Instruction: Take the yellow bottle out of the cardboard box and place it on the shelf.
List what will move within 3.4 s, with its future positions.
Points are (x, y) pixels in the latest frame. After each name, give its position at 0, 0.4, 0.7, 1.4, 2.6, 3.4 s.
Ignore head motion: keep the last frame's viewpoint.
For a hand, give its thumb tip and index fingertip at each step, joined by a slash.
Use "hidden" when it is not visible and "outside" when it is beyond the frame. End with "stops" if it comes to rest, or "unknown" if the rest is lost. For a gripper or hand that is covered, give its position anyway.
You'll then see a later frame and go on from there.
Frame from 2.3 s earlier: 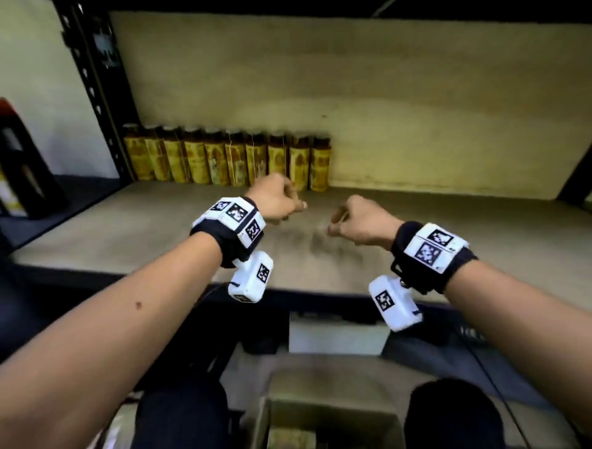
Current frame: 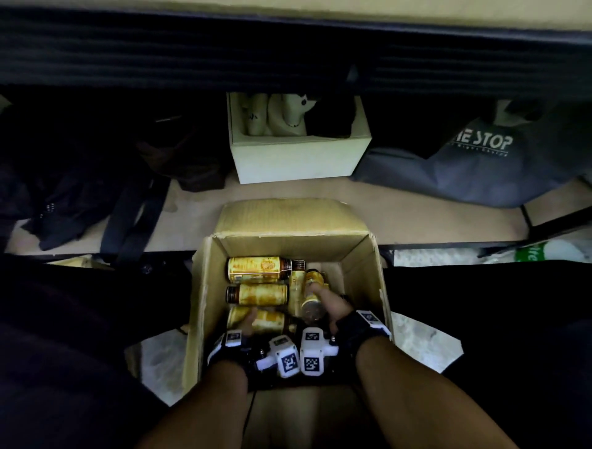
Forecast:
yellow bottle: (259, 320) (283, 273) (295, 264) (238, 111) outside outside
yellow bottle: (314, 294) (334, 289) (323, 268) (354, 23) outside outside
left hand: (262, 300)/(254, 324) (273, 266)/(273, 275) (287, 262)/(282, 263) (283, 193)/(249, 94) unknown
right hand: (300, 285)/(302, 300) (323, 273)/(317, 285) (306, 280)/(305, 269) (328, 211)/(328, 66) unknown

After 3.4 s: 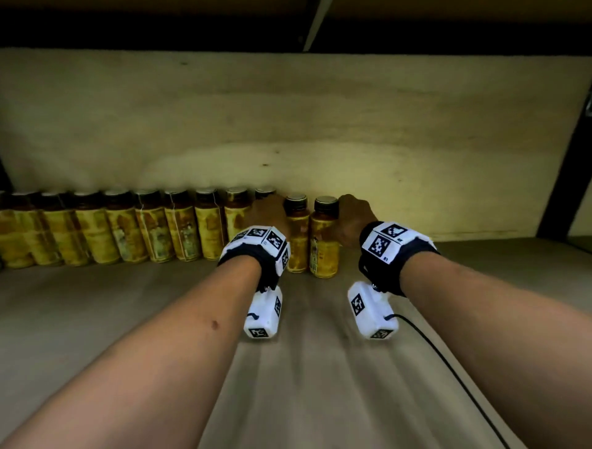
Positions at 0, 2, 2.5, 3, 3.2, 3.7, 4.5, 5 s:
yellow bottle: (296, 234) hidden hidden hidden hidden (288, 206) stops
yellow bottle: hidden hidden hidden outside outside outside (346, 365) (360, 276)
yellow bottle: hidden hidden hidden hidden outside outside (416, 365) (405, 283)

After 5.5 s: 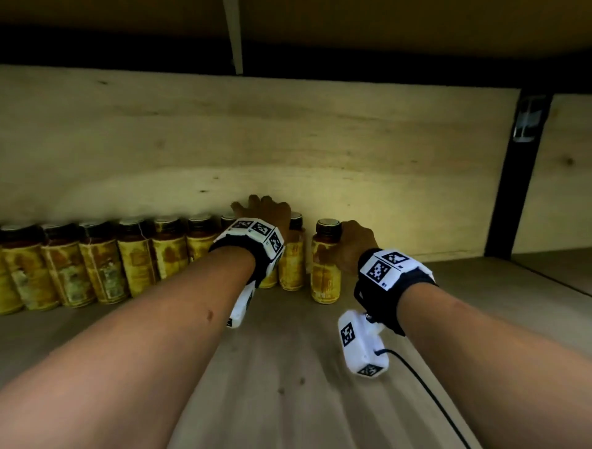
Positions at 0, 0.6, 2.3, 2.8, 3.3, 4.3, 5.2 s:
yellow bottle: (292, 255) (294, 256) hidden hidden hidden (289, 230) (289, 230)
yellow bottle: (326, 262) (320, 246) hidden hidden hidden (325, 265) (325, 265)
yellow bottle: hidden hidden outside outside outside outside (285, 443)
yellow bottle: hidden hidden outside outside outside outside (366, 414)
left hand: (304, 235)/(282, 215) (298, 231)/(289, 197) outside outside outside outside outside/(276, 314)
right hand: (314, 253)/(330, 238) (298, 253)/(338, 231) outside unknown

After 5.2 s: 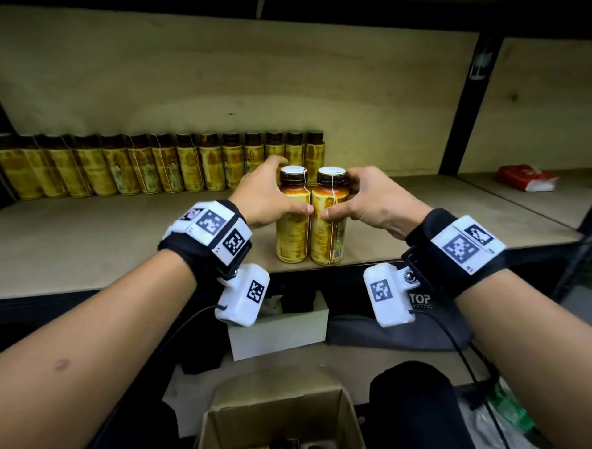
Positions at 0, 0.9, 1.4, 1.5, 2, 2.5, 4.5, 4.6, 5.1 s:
yellow bottle: (292, 215) (339, 175) (334, 165) (333, 166) (333, 155) stops
yellow bottle: (329, 216) (362, 170) (352, 157) stops
yellow bottle: outside outside outside outside outside outside outside outside (312, 358)
yellow bottle: outside outside outside outside outside outside outside outside (358, 338)
left hand: (313, 210)/(288, 164) (343, 154)/(342, 133) (339, 154)/(334, 132) (341, 157)/(334, 129) (332, 167)/(324, 160) (278, 333)/(271, 347) outside outside (328, 374)/(325, 342)
right hand: (321, 216)/(325, 186) (357, 168)/(373, 151) (346, 151)/(362, 140) (346, 155)/(366, 144) (336, 181)/(338, 181) (295, 338)/(297, 345) outside outside (347, 378)/(345, 349)

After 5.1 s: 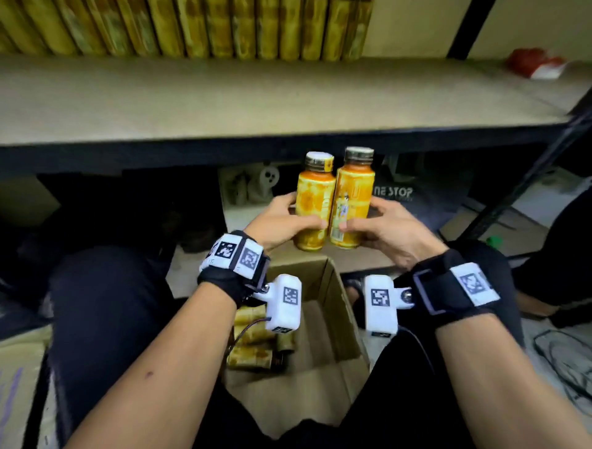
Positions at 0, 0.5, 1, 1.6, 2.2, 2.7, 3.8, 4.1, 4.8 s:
yellow bottle: (314, 201) (370, 65) (369, 60) (375, 45) (376, 34) (375, 19) stops
yellow bottle: (352, 197) (424, 32) (403, 49) (400, 34) (405, 8) stops
yellow bottle: (253, 357) hidden hidden hidden hidden hidden hidden hidden (261, 318)
yellow bottle: (286, 342) (286, 342) (286, 342) (286, 342) (286, 342) (286, 342) (286, 342) (285, 330) (298, 309)
left hand: (325, 225)/(322, 203) (404, 67)/(385, 18) (385, 52)/(385, 6) (386, 16)/outside (389, 8)/outside (324, 86)/(312, 91) unknown
right hand: (341, 227)/(340, 206) (391, 78)/(399, 50) (390, 55)/(405, 36) (394, 34)/(406, 22) (398, 30)/(405, 16) (329, 109)/(334, 114) (290, 318)/(295, 312) (280, 321)/(289, 319) (286, 311)/(297, 299)

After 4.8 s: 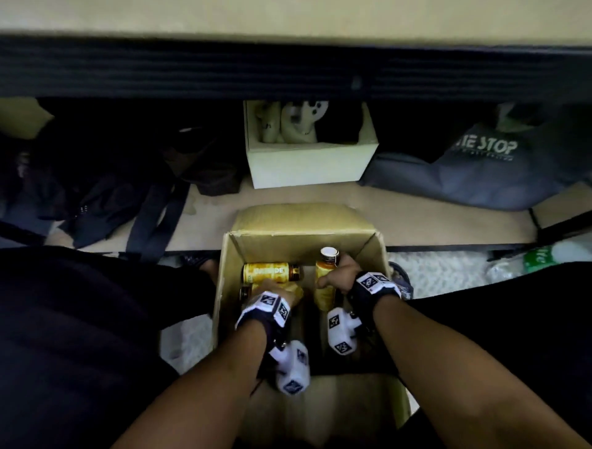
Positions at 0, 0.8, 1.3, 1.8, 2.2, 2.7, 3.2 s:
yellow bottle: (282, 293) outside outside outside outside outside outside
yellow bottle: (326, 279) outside outside outside outside outside outside
left hand: (293, 298)/(285, 285) outside outside outside outside outside outside
right hand: (313, 287)/(326, 268) outside outside outside outside outside outside

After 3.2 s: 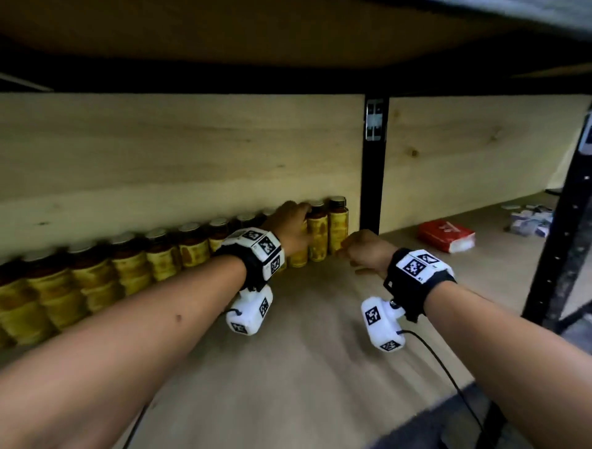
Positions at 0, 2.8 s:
left hand: (312, 238)/(308, 215) outside
right hand: (336, 253)/(336, 253) outside

